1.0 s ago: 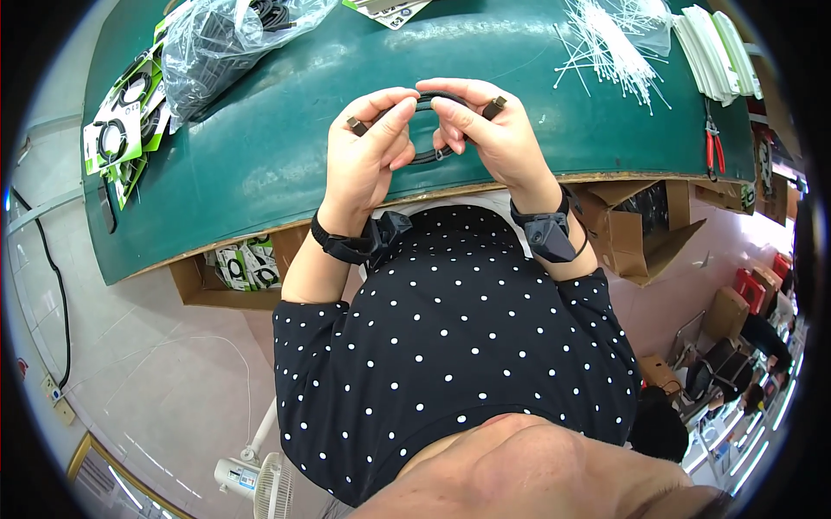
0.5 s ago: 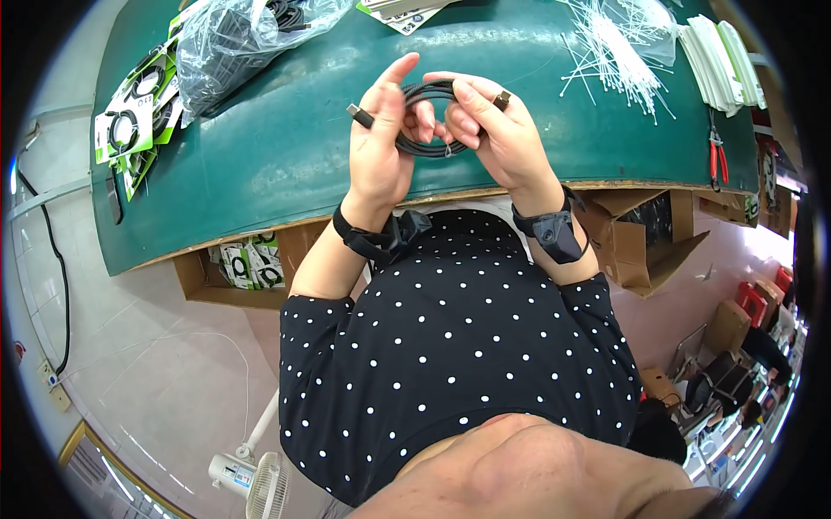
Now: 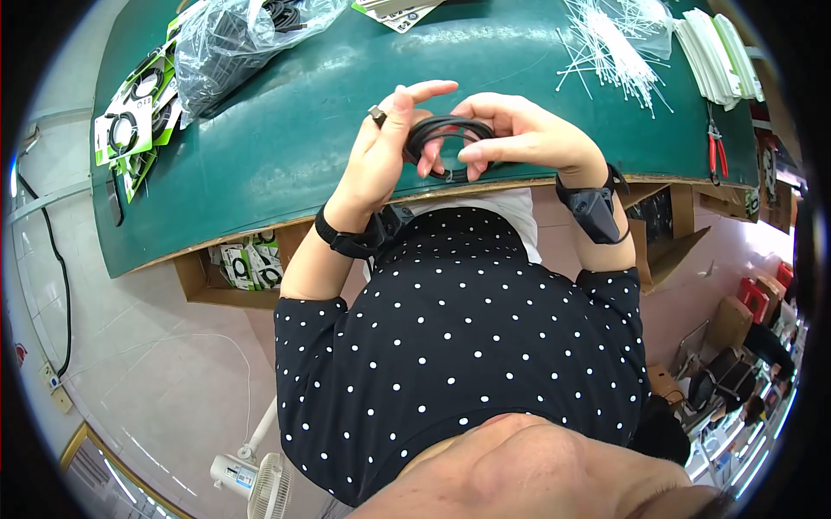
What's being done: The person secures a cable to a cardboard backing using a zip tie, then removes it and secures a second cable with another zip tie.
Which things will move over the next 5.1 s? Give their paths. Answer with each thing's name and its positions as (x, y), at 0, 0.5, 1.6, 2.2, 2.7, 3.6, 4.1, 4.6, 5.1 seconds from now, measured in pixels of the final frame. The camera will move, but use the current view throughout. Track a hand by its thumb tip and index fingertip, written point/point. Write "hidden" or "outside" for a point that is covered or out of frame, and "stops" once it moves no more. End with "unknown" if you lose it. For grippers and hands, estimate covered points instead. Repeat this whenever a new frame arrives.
coiled black cable: (449, 145) (455, 160) (432, 150) (437, 143) (399, 82) (439, 100) (457, 104) (434, 74) (425, 78)
left hand: (400, 87)/(452, 90) (417, 94)/(466, 100) (401, 116)/(416, 95) (412, 107)/(432, 94) (340, 63)/(365, 45) (382, 76)/(410, 65) (372, 83)/(422, 63) (342, 72)/(391, 40) (342, 76)/(391, 51)
right hand: (463, 131)/(446, 137) (465, 142)/(470, 164) (423, 103)/(413, 137) (428, 104)/(418, 134) (491, 103)/(477, 87) (491, 91)/(471, 89) (520, 87)/(487, 88) (533, 85)/(502, 86) (541, 85)/(511, 86)

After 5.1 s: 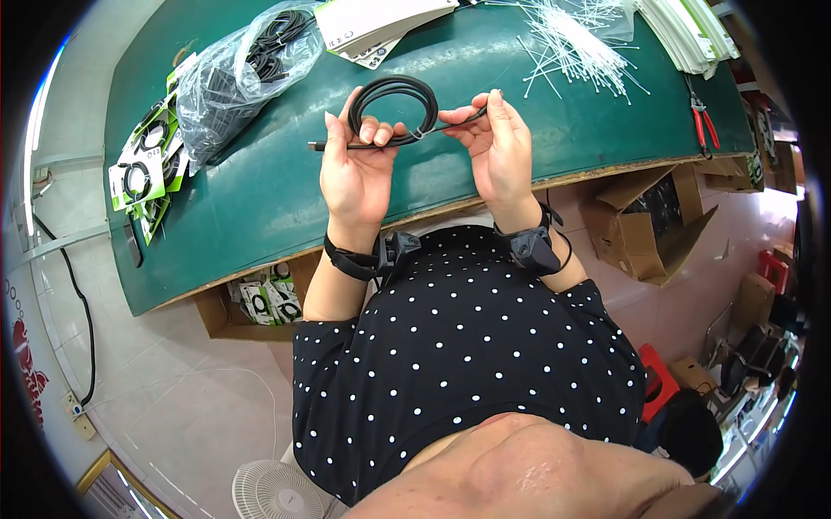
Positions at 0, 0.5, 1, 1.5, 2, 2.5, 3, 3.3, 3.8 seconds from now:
coiled black cable: (393, 110) (434, 139) (427, 146) (438, 148) (447, 176) (449, 175) (410, 134) (421, 142) (420, 144)
left hand: (321, 120)/(360, 90) (382, 120)/(415, 103) (410, 131)/(413, 106) (387, 119)/(438, 111) (410, 125)/(439, 122) (412, 130)/(454, 130) (355, 109)/(390, 98) (382, 113)/(408, 109) (385, 112)/(409, 113)
right hand: (502, 96)/(474, 102) (447, 114)/(440, 96) (448, 114)/(429, 111) (461, 104)/(437, 98) (438, 146)/(443, 177) (455, 126)/(450, 174) (489, 108)/(419, 102) (436, 113)/(419, 119) (445, 99)/(414, 128)

